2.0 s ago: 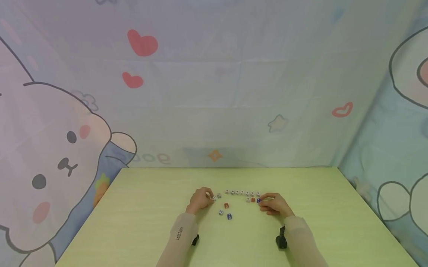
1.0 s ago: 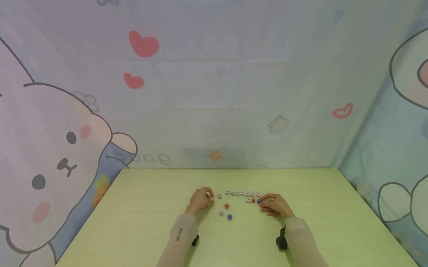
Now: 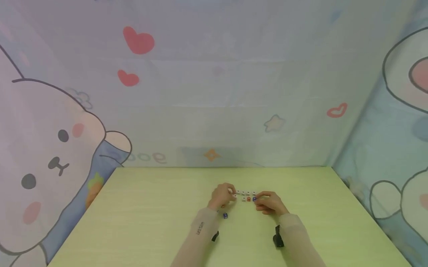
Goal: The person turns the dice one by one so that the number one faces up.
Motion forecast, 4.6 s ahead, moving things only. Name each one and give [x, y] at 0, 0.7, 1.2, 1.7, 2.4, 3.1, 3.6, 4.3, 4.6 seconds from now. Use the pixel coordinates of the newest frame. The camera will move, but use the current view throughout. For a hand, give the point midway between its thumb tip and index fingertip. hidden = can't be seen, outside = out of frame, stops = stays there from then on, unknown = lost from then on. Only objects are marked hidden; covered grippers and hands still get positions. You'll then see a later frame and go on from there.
left hand: [233, 193] [235, 194] [228, 188] [213, 188] stops

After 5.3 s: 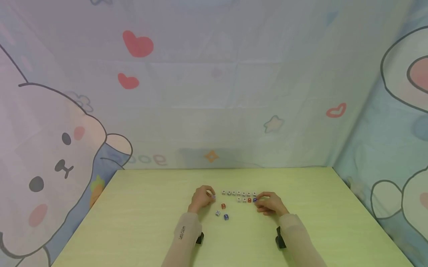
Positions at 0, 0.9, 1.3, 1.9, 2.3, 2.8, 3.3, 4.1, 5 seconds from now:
greyish white die: [213, 196] [212, 196] [214, 196] [213, 196] [212, 196] [212, 196] [213, 197] [216, 197] [221, 196]
left hand: [214, 193] [214, 196] [215, 194] [213, 192] [213, 192] [213, 195] [214, 195] [216, 195] [222, 194]

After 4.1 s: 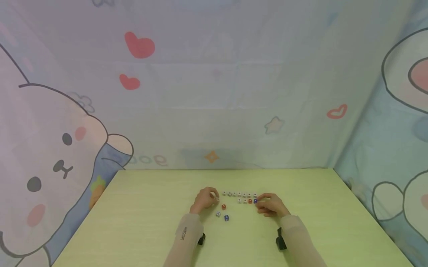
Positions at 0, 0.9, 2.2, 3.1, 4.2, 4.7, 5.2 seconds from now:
greyish white die: [217, 198] [222, 197] [234, 199] stops
left hand: [217, 196] [223, 195] [226, 194] [222, 203] stops

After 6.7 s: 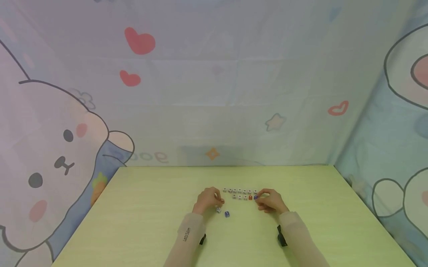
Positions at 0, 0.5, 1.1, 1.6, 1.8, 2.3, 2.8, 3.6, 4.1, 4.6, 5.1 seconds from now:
left hand: [220, 198] [220, 198] [219, 198] [219, 197] [220, 197] [220, 197] [226, 191] [222, 194] [215, 205] stops

